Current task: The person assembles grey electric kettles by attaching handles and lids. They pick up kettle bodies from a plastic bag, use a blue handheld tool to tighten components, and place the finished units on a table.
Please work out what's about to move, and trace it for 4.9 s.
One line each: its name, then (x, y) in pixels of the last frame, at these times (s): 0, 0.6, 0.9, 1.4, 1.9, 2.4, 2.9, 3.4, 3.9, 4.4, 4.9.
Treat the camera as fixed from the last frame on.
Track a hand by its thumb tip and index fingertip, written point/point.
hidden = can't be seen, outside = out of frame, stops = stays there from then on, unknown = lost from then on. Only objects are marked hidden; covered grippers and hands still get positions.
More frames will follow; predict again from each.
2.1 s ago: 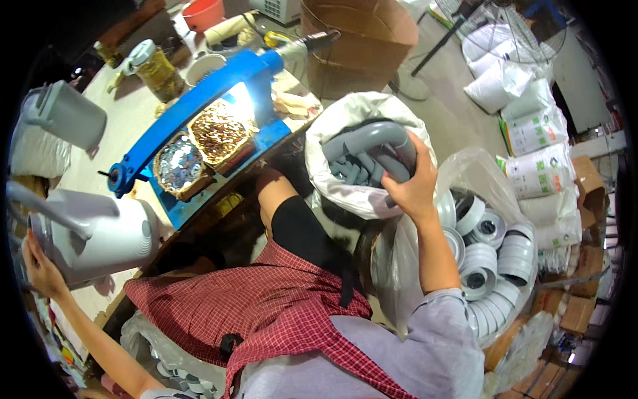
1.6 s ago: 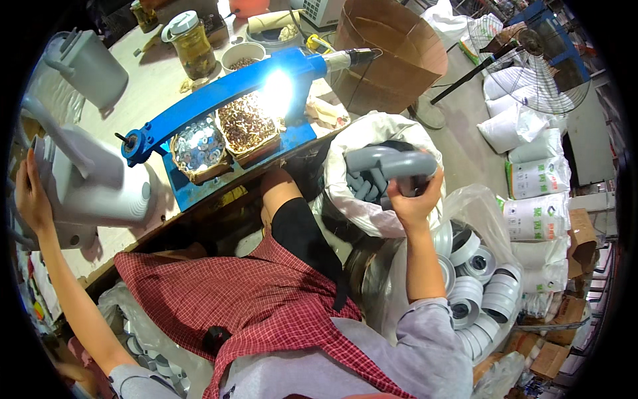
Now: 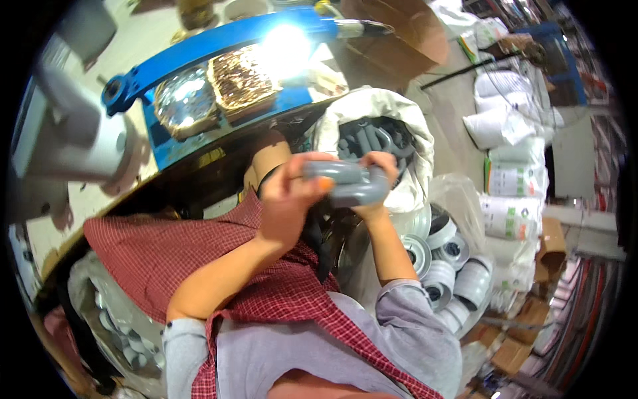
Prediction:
dark grey plastic handle: (334, 172) (235, 237) (262, 244) (247, 215) (247, 190) (362, 165) (307, 159) (110, 338) (102, 396) (102, 389) (100, 371)
bunch of dark grey plastic handles: hidden hidden hidden hidden (398, 141) (428, 158) (404, 151) (104, 288) (83, 372) (86, 373) (85, 365)
left hand: (323, 175)/(325, 163) (201, 185)/(222, 185) (242, 207)/(265, 205) (259, 210)/(265, 209) (271, 195)/(269, 193) (382, 187)/(386, 165) (352, 175)/(339, 146) (119, 331)/(91, 306) (95, 386)/(86, 376) (88, 369)/(86, 371) (87, 351)/(90, 354)
right hand: (345, 178)/(372, 156) (392, 170)/(397, 144) (352, 140)/(354, 133) (361, 129)/(365, 122) (374, 160)/(379, 147) (401, 183)/(401, 170) (377, 196)/(378, 176) (123, 330)/(63, 278) (101, 378)/(79, 373) (90, 365)/(70, 366) (80, 351)/(69, 363)

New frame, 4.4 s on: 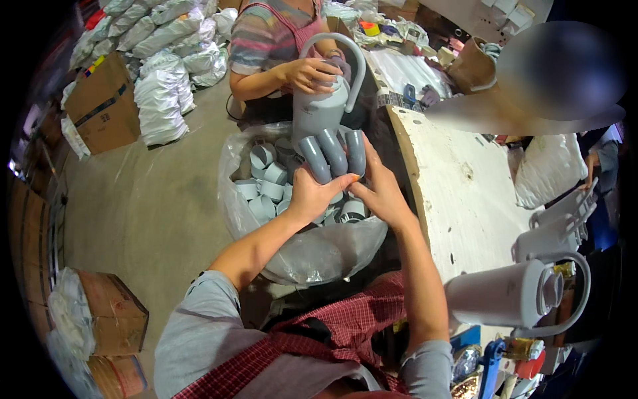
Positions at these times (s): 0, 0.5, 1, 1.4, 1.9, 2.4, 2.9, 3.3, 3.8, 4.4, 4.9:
light grey kettle body with loop handle: (501, 295) (501, 295) (501, 295) (501, 295) (501, 295) (501, 295) (501, 295) (501, 295) (501, 295) (498, 290) (411, 320)
dark grey plastic handle: (315, 160) (315, 151) (312, 151) (314, 143) (320, 124) (322, 118) hidden hidden hidden hidden hidden
bunch of dark grey plastic handles: (343, 154) (336, 143) (334, 140) (337, 138) (345, 128) (344, 138) (339, 152) (340, 143) (331, 154) (380, 73) hidden
left hand: (355, 178)/(347, 162) (348, 166)/(338, 159) (335, 161)/(330, 156) (338, 164)/(335, 152) (327, 160)/(333, 153) (330, 143)/(340, 141) (340, 146)/(355, 137) (336, 124)/(351, 123) (330, 145)/(350, 148) (349, 82)/(344, 74) (477, 298)/(496, 262)
right hand: (353, 185)/(363, 135) (363, 170)/(367, 138) (330, 170)/(318, 144) (345, 167)/(344, 139) (333, 156)/(330, 129) (357, 154)/(353, 125) (356, 132)/(346, 113) (382, 147)/(378, 122) (417, 245)/(423, 228) (556, 314)/(558, 308) (518, 320)/(516, 307)

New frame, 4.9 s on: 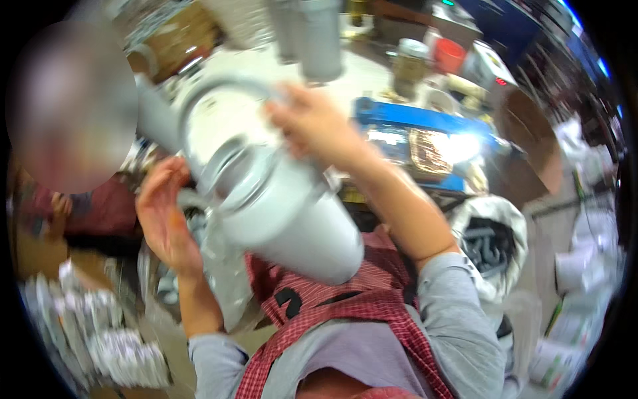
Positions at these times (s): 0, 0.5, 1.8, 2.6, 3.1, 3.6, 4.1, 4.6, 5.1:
light grey kettle body with loop handle: (287, 214) (271, 259) (243, 200) (224, 238) (200, 249) (193, 231) (198, 220) (195, 236) (205, 228)
left hand: (174, 196)/(163, 162) (192, 239)/(196, 217) (194, 283)/(199, 272) (206, 318)/(210, 309) (194, 308)/(199, 300) (193, 297)/(196, 288) (193, 283)/(200, 271) (189, 291)/(191, 280) (171, 303)/(174, 293)
right hand: (264, 105)/(264, 102) (416, 168)/(417, 158) (387, 80)/(386, 78) (375, 78)/(372, 75) (402, 92)/(398, 78) (396, 140)/(395, 132) (386, 136)/(384, 127) (408, 131)/(405, 129) (406, 145)/(404, 139)

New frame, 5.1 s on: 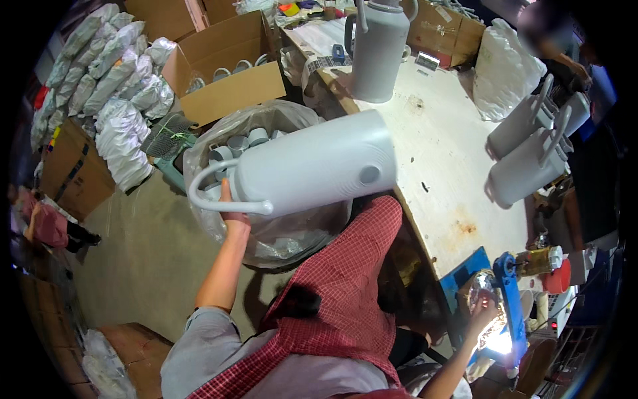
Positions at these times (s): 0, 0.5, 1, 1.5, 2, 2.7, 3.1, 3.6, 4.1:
light grey kettle body with loop handle: (311, 166) (338, 202) (339, 206) (347, 214) (378, 221) (483, 214) (507, 294) (507, 292) (503, 301)
left hand: (225, 180)/(236, 175) (253, 168)/(269, 162) (256, 164)/(274, 158) (272, 187)/(266, 176) (286, 189)/(301, 194) (413, 110)/(420, 128) (490, 246)/(477, 247) (491, 242)/(478, 243) (478, 235)/(468, 239)
right hand: (482, 298)/(485, 294) (487, 307)/(491, 302) (522, 270)/(528, 265) (527, 267)/(529, 263) (531, 270)/(533, 265) (488, 291)/(499, 282) (497, 361)/(502, 360) (500, 356)/(505, 355) (495, 353)/(500, 353)

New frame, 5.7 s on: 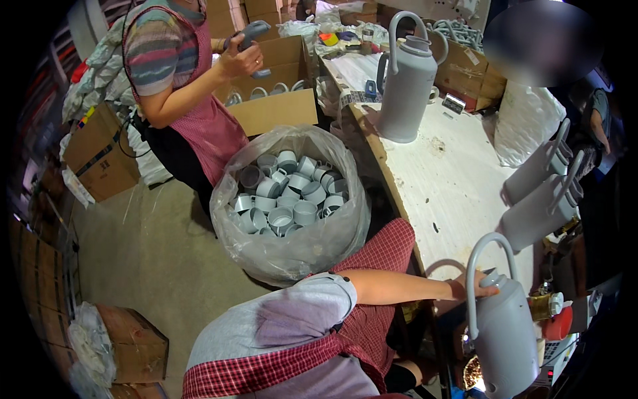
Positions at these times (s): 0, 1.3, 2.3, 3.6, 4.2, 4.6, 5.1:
light grey kettle body with loop handle: (504, 334) (491, 321) (490, 336) (504, 319) (501, 321) (488, 292) (435, 256)
dark grey plastic handle: hidden outside outside (527, 315) (528, 311) (543, 269) (469, 182)
left hand: (497, 293)/(488, 290) (487, 255)/(486, 255) (478, 277)/(472, 274) (490, 298)/(486, 290) (492, 281)/(483, 287) (467, 218)/(463, 234) (388, 175)/(397, 189)
right hand: outside outside outside/(529, 397) (521, 324)/(531, 308) (518, 313)/(531, 307) (537, 307)/(548, 302) (471, 372)/(476, 368)

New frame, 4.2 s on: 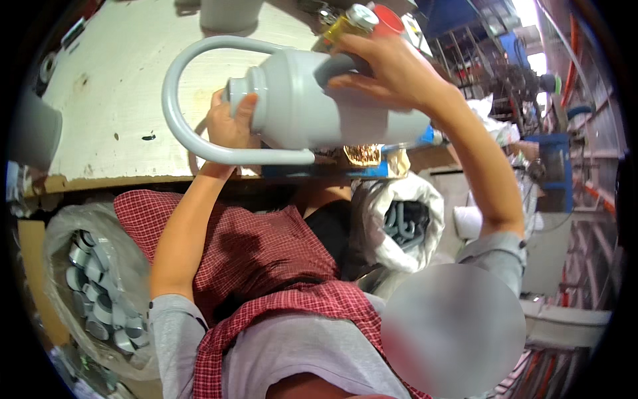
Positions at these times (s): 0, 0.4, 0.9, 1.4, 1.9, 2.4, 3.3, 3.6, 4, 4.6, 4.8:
light grey kettle body with loop handle: (324, 103) (269, 100) (183, 151) (182, 170) (179, 215) (183, 225) (152, 174) (163, 173) (169, 172) (189, 135) (227, 122)
dark grey plastic handle: (344, 67) (303, 13) (116, 70) (98, 97) (61, 149) (60, 150) (40, 123) (76, 121) (100, 118) (140, 71) (171, 58)
left hand: (254, 96)/(257, 103) (135, 111)/(161, 117) (68, 213)/(87, 194) (76, 232)/(85, 208) (71, 252)/(79, 227) (72, 246)/(81, 221) (63, 250)/(71, 223) (67, 244)/(76, 218) (72, 244)/(84, 214) (69, 205)/(89, 183) (77, 178)/(104, 161)
right hand: (334, 84)/(342, 58) (356, 59)/(365, 36) (360, 146)/(360, 138) (368, 148)/(370, 145) (324, 94)/(326, 88) (326, 82)/(327, 82) (315, 145)/(315, 142) (330, 149)/(328, 147) (330, 92)/(331, 82) (338, 88)/(338, 71) (351, 124)/(347, 107)

